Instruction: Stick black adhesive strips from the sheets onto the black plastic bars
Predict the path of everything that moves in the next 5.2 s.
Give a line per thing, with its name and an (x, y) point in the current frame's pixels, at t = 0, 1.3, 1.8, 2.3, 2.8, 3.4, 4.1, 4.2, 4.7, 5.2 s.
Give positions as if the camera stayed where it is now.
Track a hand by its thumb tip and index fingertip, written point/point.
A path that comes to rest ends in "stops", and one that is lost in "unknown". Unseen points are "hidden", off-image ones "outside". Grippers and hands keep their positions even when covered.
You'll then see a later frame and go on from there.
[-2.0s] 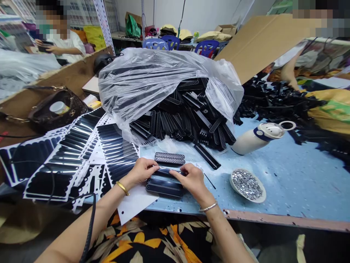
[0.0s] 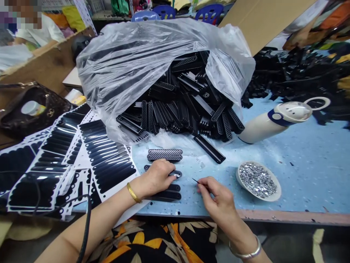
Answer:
thin black pick tool: (200, 183) (183, 176) (185, 176) (184, 176) (181, 173) (183, 180) (183, 177) (183, 176) (184, 175) (184, 173)
right hand: (200, 183)/(196, 185) (184, 174)/(180, 180) (186, 174)/(183, 179) (184, 175)/(180, 181) (184, 173)/(183, 180) (186, 177)/(183, 184) (184, 176)/(181, 181) stops

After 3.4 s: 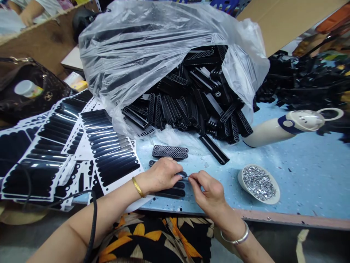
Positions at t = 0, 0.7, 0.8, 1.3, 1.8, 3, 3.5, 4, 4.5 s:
thin black pick tool: (192, 180) (192, 177) (191, 175) (193, 175) (192, 173) (189, 172) (192, 177) (211, 178) hidden
right hand: (192, 177)/(189, 183) (190, 174)/(186, 180) (189, 174)/(186, 179) (191, 173)/(188, 178) (190, 174)/(189, 180) (186, 177)/(191, 180) (191, 174)/(191, 180) (202, 172)/(199, 172) (185, 173)/(187, 178)

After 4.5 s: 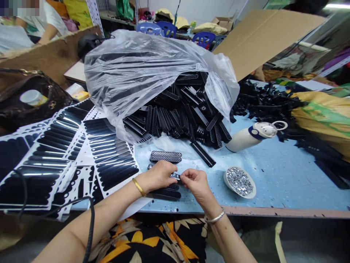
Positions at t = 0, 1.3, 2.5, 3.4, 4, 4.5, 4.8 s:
black plastic bar with glossy strip: (171, 175) (170, 176) (168, 174) (158, 171) (155, 173) stops
left hand: (174, 180)/(173, 178) (167, 176)/(168, 178) (161, 172)/(165, 175) (152, 165)/(150, 169) (148, 168)/(150, 170) (147, 170)/(151, 173) (135, 163)/(138, 163)
right hand: (180, 175)/(182, 179) (175, 171)/(181, 178) (172, 168)/(174, 176) (160, 168)/(163, 176) (162, 170)/(156, 171) (162, 173)/(154, 172) (149, 190)/(151, 171)

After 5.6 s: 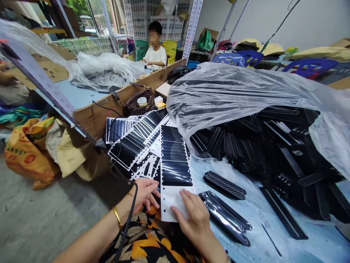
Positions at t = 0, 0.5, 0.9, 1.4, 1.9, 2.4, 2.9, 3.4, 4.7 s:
white sheet of black adhesive strips: (176, 167) (175, 169) (173, 165) (173, 164) (177, 165) (171, 158) (175, 163) stops
black adhesive strip: (177, 183) (177, 183) (178, 181) (179, 178) (179, 175) (183, 172) (234, 196) (238, 194) (226, 197)
black plastic bar with lattice side: (224, 188) (224, 188) (224, 188) (224, 188) (224, 188) (224, 188) (224, 188) (224, 188) (227, 201)
left hand: (160, 184)/(159, 185) (164, 182)/(162, 186) (173, 188)/(169, 191) (176, 184)/(169, 186) (170, 173)/(167, 176) (162, 166)/(158, 167) (221, 181)/(211, 189) (235, 182)/(227, 188) (207, 186)/(208, 184)
right hand: (175, 207)/(178, 195) (176, 207)/(176, 200) (167, 185)/(172, 195) (178, 180)/(178, 188) (187, 183)/(191, 181) (210, 182)/(208, 184) (269, 220)/(260, 210) (252, 208)/(249, 200) (248, 211)/(243, 208)

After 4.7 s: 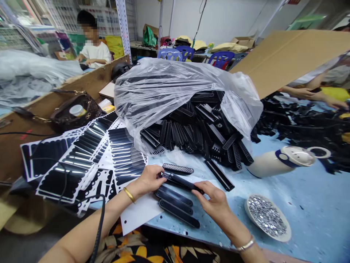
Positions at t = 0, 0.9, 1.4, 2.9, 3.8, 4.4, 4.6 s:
black plastic bar with lattice side: (182, 183) (177, 182) (177, 182) (175, 182) stops
left hand: (164, 178)/(165, 176) (163, 178)/(167, 175) (163, 178)/(167, 175) (164, 169)/(164, 176) (166, 172)/(165, 177) (162, 180)/(167, 173) (162, 177)/(166, 175)
right hand: (194, 186)/(191, 184) (187, 184)/(183, 182) (187, 185)/(183, 184) (187, 186)/(184, 187) stops

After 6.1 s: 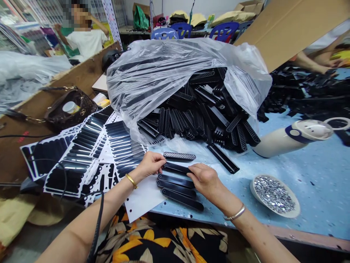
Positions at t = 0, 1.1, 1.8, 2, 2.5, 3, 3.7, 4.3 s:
thin black pick tool: hidden hidden hidden hidden hidden (219, 184) (223, 183) (210, 182)
black adhesive strip: (177, 167) (178, 169) (178, 168) (178, 169) (178, 168) (180, 169) (187, 172) (188, 175)
black plastic bar with lattice side: (177, 169) (178, 170) (178, 170) (178, 170) (178, 170) (180, 170) (187, 173) (188, 176)
left hand: (166, 162)/(167, 165) (166, 162)/(166, 165) (167, 162)/(166, 165) (168, 162)/(166, 165) (168, 162)/(166, 164) (165, 161)/(167, 163) (194, 178)/(191, 177) (191, 180)/(192, 180)
right hand: (189, 172)/(186, 171) (189, 175)/(186, 171) (188, 174)/(187, 171) (189, 173)/(188, 171) (190, 172)/(190, 171) (215, 170)/(211, 168) (223, 185)/(219, 187) (209, 183)/(201, 180)

